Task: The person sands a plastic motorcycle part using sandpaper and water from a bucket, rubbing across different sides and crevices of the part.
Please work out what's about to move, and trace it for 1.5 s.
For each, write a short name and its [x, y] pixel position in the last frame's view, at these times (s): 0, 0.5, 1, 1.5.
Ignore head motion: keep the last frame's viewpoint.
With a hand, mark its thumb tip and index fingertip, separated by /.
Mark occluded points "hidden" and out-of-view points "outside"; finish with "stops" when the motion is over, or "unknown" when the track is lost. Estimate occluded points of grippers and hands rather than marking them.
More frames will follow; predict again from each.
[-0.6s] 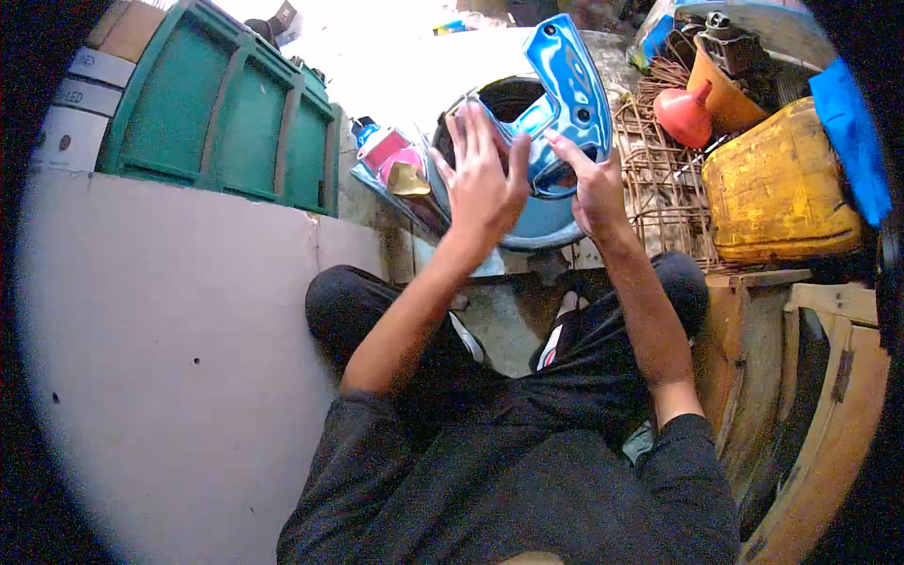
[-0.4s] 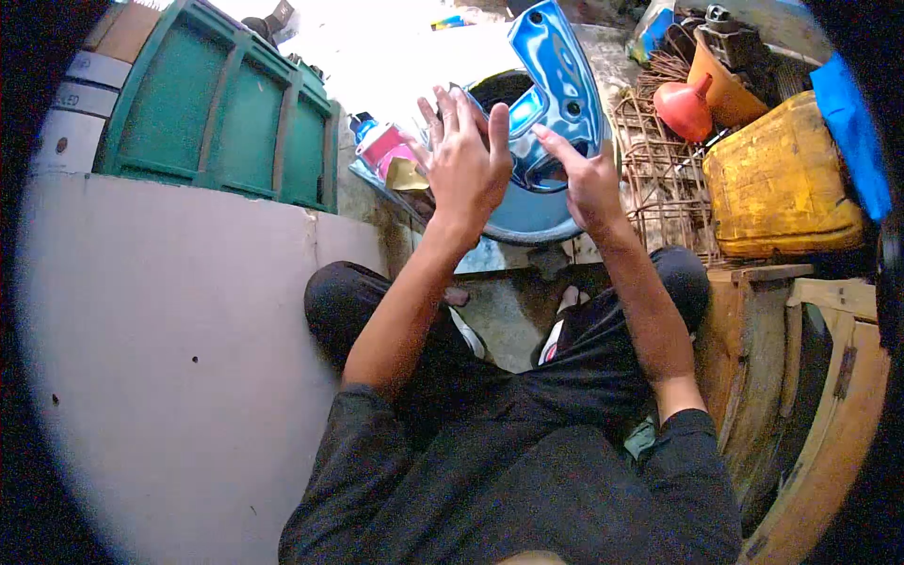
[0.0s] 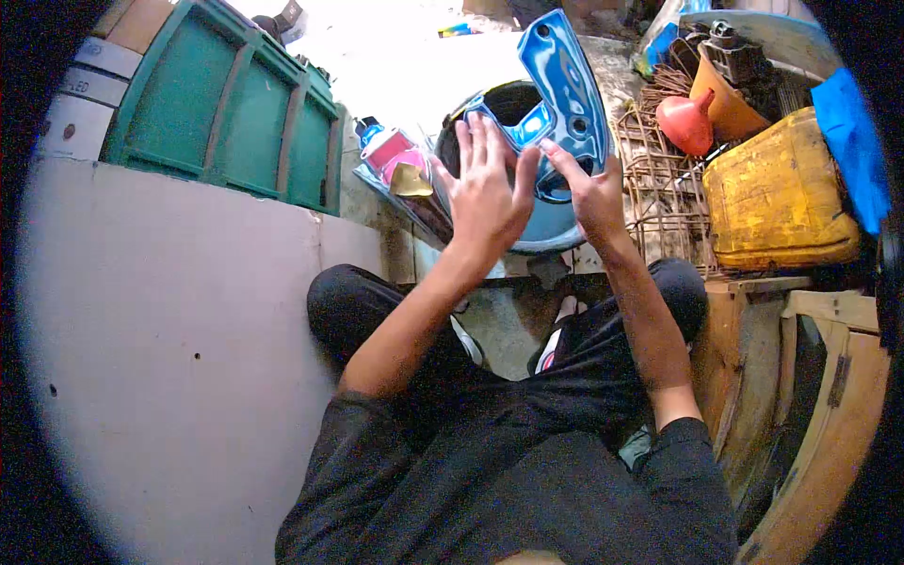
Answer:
shiny blue plastic motorcycle part: [565, 110] [544, 118] [563, 113] [560, 114]
small gray piece of sandpaper: [457, 108] [455, 109] [484, 113] [473, 109]
left hand: [532, 150]/[482, 118] [502, 120]/[454, 102] [530, 150]/[483, 113] [510, 138]/[473, 107]
right hand: [548, 140]/[542, 137] [531, 162]/[525, 153] [548, 145]/[544, 134] [546, 145]/[541, 136]

